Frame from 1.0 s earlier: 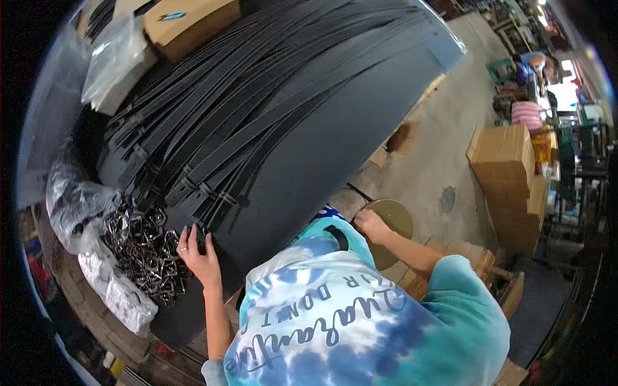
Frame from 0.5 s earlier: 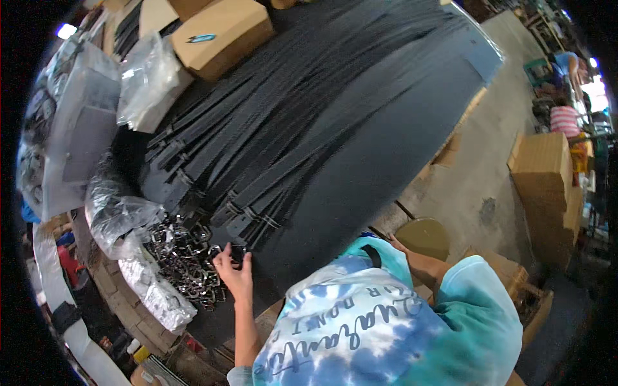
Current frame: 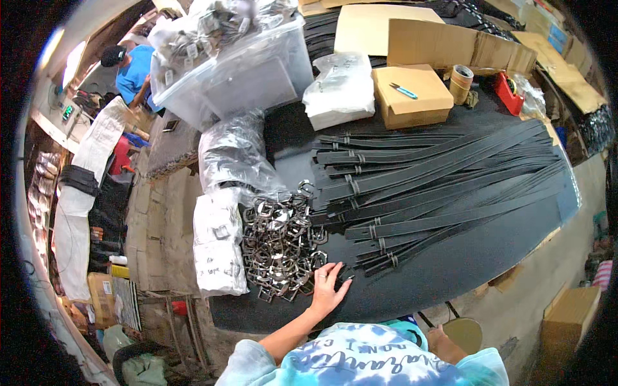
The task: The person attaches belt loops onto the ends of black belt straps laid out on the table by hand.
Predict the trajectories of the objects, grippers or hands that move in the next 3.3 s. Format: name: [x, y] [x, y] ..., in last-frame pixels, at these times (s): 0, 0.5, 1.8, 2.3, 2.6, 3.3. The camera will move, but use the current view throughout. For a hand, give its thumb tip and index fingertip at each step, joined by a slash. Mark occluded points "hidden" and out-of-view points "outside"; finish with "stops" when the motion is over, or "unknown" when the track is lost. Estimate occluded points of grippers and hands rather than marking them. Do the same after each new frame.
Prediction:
left hand: [348, 281]/[341, 264] [356, 278]/[349, 261] [345, 284]/[335, 267] [339, 275]/[331, 260] [333, 271]/[327, 263] unknown
right hand: [391, 300]/[387, 289] [438, 317]/[440, 310] [406, 308]/[402, 303] [414, 330]/[412, 326] [420, 326]/[413, 319] unknown

